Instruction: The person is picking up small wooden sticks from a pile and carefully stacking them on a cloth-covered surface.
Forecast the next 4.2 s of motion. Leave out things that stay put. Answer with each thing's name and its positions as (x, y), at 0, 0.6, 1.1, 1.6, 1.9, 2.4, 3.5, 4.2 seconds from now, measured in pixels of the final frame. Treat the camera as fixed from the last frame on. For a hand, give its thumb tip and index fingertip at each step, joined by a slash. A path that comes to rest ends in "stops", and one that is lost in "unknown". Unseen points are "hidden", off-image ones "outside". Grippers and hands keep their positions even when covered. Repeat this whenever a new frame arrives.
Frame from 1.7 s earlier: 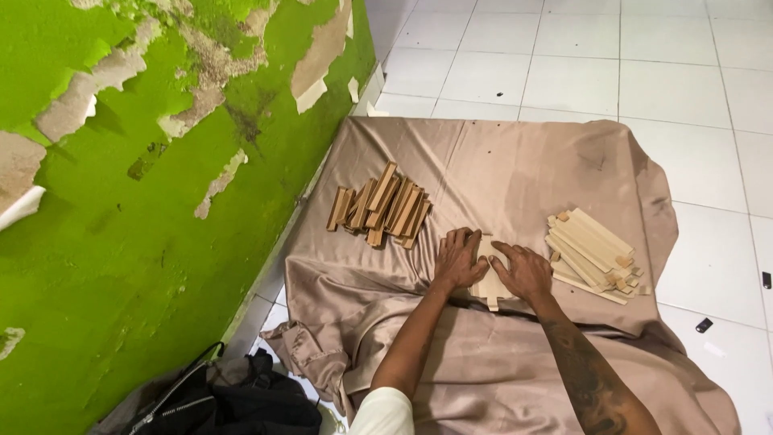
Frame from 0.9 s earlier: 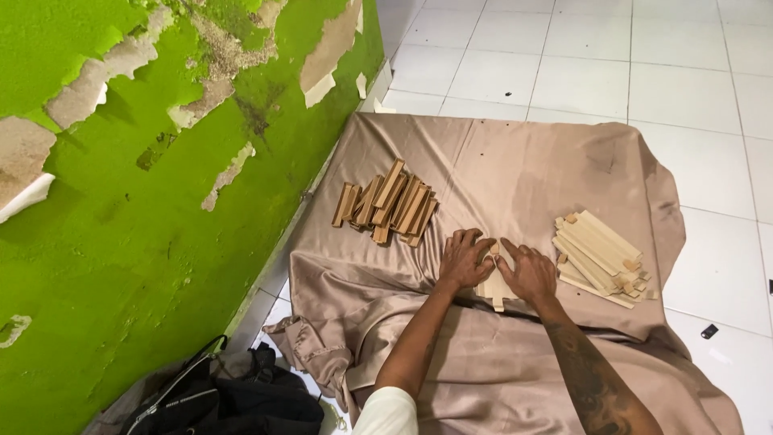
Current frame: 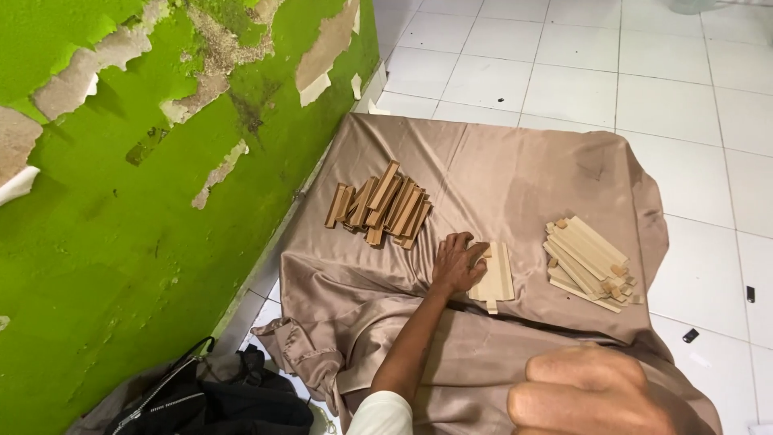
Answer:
tan cardboard box blank: (490, 273) (490, 273) (497, 261) (499, 251) (503, 242) (507, 237) (524, 226) (515, 230)
left hand: (483, 265)/(486, 249) (483, 264)/(485, 247) (478, 258)/(478, 240) (482, 263)/(478, 250) (490, 281)/(482, 247) (490, 279)/(481, 246) (497, 270)/(479, 245) (493, 272)/(478, 243)
right hand: (489, 264)/(503, 271) (484, 286)/(492, 275) (460, 319)/(463, 298) (487, 292)/(481, 274) (497, 276)/(492, 267) (499, 271)/(495, 263) (507, 272)/(498, 259) (501, 279)/(508, 261)

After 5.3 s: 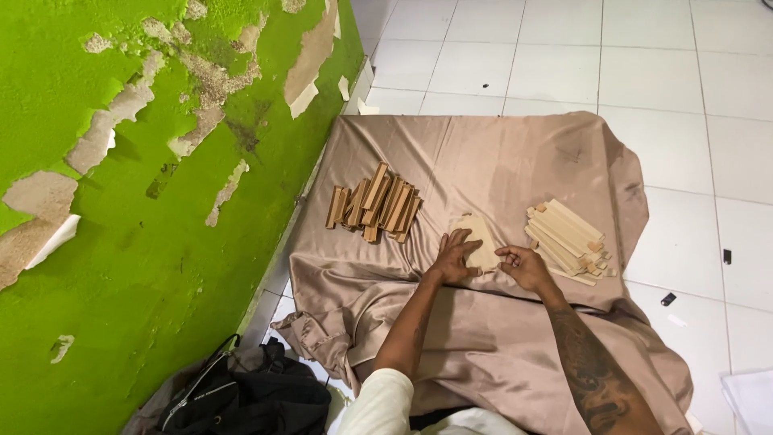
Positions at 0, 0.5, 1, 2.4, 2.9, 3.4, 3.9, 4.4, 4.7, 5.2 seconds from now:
tan cardboard box blank: (478, 243) (480, 242) (481, 243) (476, 259) (485, 267) (481, 271) (475, 270) (480, 272) stops
left hand: (482, 275)/(483, 242) (486, 276)/(482, 241) (482, 264)/(481, 241) (459, 249)/(448, 227) (459, 253)/(462, 248) (462, 260)/(463, 258) (458, 259)/(455, 253) (461, 262)/(461, 259) (463, 263)/(464, 259) (461, 256)/(468, 258)
right hand: (498, 267)/(495, 254) (498, 268)/(496, 253) (493, 266)/(501, 244) (490, 263)/(508, 254) (514, 263)/(508, 260) (504, 270)/(503, 266) (492, 272)/(491, 255) (504, 275)/(500, 268) (504, 267)/(500, 267) (502, 264)/(502, 261)

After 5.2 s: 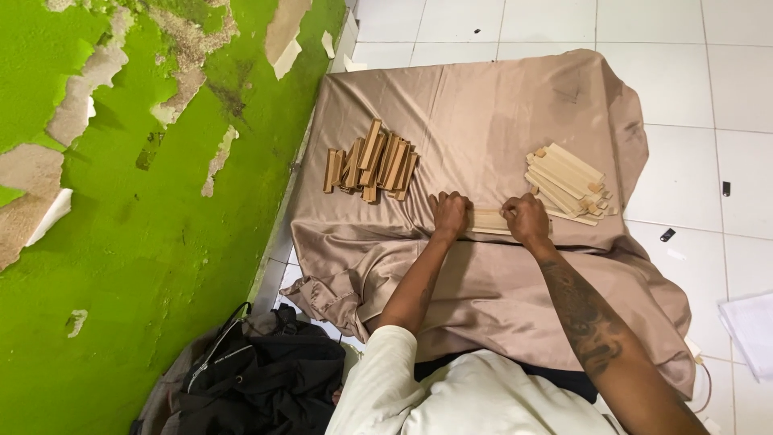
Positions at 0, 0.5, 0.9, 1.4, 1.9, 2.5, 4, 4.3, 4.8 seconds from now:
left hand: (463, 208)/(470, 209) (472, 225)/(473, 216) (469, 218)/(471, 216) (466, 223)/(468, 221) (461, 212)/(469, 216) (463, 214)/(465, 215) (477, 217)/(476, 207) (472, 219)/(476, 221) (473, 227)/(476, 227)
right hand: (505, 212)/(504, 209) (497, 223)/(497, 216) (499, 220)/(498, 218) (499, 226)/(497, 225) (502, 218)/(501, 214) stops

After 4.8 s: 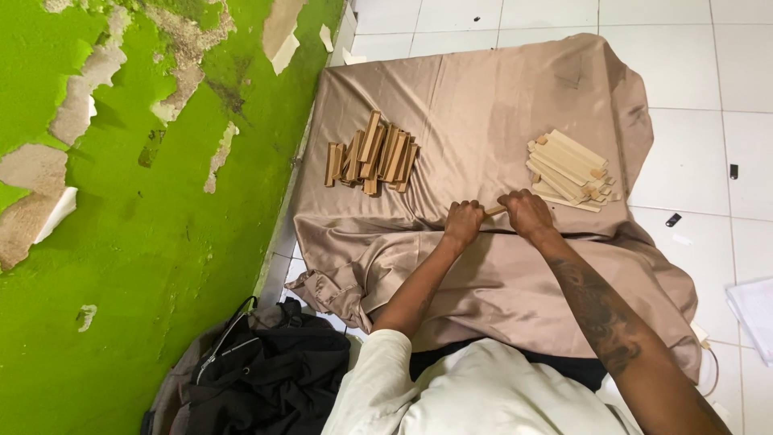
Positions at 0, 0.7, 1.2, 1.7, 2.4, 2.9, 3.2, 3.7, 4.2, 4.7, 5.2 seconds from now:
tan cardboard box blank: (494, 210) (494, 201) (497, 199) (497, 201) (494, 202) (490, 203) (491, 205) (492, 207) (494, 210) (476, 209) (496, 206)
left hand: (474, 218)/(477, 218) (476, 205)/(479, 199) (469, 205)/(474, 197) (488, 205)/(489, 199) (490, 208)/(491, 204) (488, 207)/(490, 207) (489, 208)/(491, 202) (491, 209)/(494, 205) (490, 215)/(489, 205) (461, 190)/(444, 189) (489, 210)/(490, 202)
right hand: (509, 209)/(503, 209) (508, 202)/(509, 204) (513, 207)/(509, 194) (513, 205)/(511, 200) (509, 201)/(508, 201) (504, 201)/(500, 187) (502, 199)/(508, 193) (500, 204)/(505, 206) (501, 204)/(499, 200) (486, 218)/(482, 204) (508, 207)/(503, 196)

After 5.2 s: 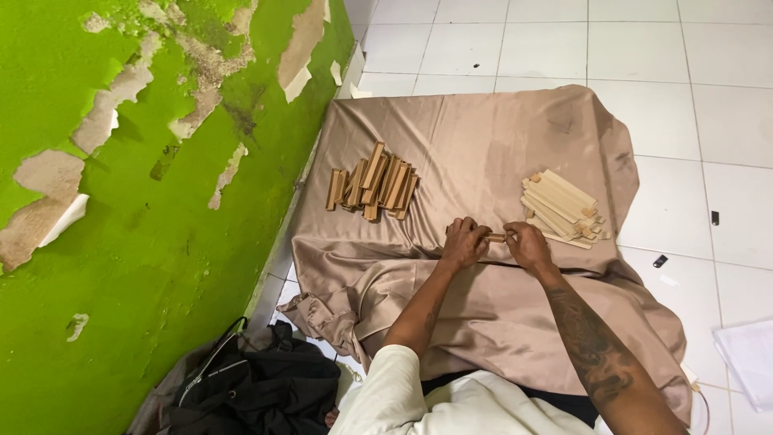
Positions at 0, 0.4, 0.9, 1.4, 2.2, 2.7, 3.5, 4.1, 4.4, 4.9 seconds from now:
tan cardboard box blank: (494, 238) (493, 238) (495, 238) (495, 237) (491, 238) (481, 239) (478, 242) (484, 241) (479, 241) (424, 184)
left hand: (487, 241)/(488, 234) (492, 238)/(494, 231) (492, 239)/(493, 232) (493, 240)/(494, 232) (488, 246)/(488, 233) (459, 241)/(462, 229) (460, 245)/(459, 236) (472, 245)/(472, 237) (461, 240)/(459, 235) (414, 207)/(410, 205)
right hand: (506, 239)/(501, 229) (506, 234)/(506, 237) (504, 237)/(504, 228) (501, 239)/(505, 229) (499, 236)/(496, 236) (497, 250)/(498, 241) stops

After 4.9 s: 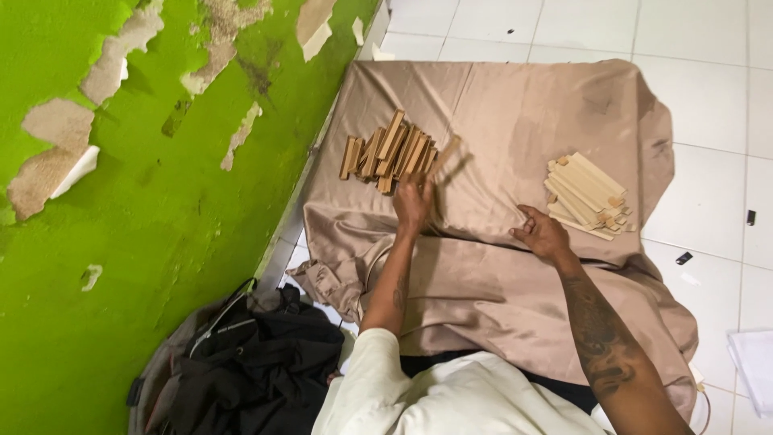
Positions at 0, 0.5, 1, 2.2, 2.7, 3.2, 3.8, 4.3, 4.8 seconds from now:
tan cardboard box blank: (443, 158) (410, 157) stops
tan cardboard box blank: (592, 181) (592, 181) (592, 181) (592, 183) (505, 209) (499, 220) stops
left hand: (431, 182)/(427, 179) (428, 179)/(407, 161) (504, 227)/(488, 196) (503, 224)/(485, 193) (493, 228)/(487, 190) (475, 232)/(472, 225) (468, 226)/(467, 222) (475, 221)/(469, 220) (479, 219)/(478, 218)
right hand: (513, 234)/(518, 208) (512, 236)/(517, 210) (511, 235)/(518, 211) (593, 209)/(594, 209) (527, 223)/(524, 212) (524, 239)/(520, 231) (529, 241)/(530, 239) (529, 230)/(526, 225) (521, 226)/(518, 227)

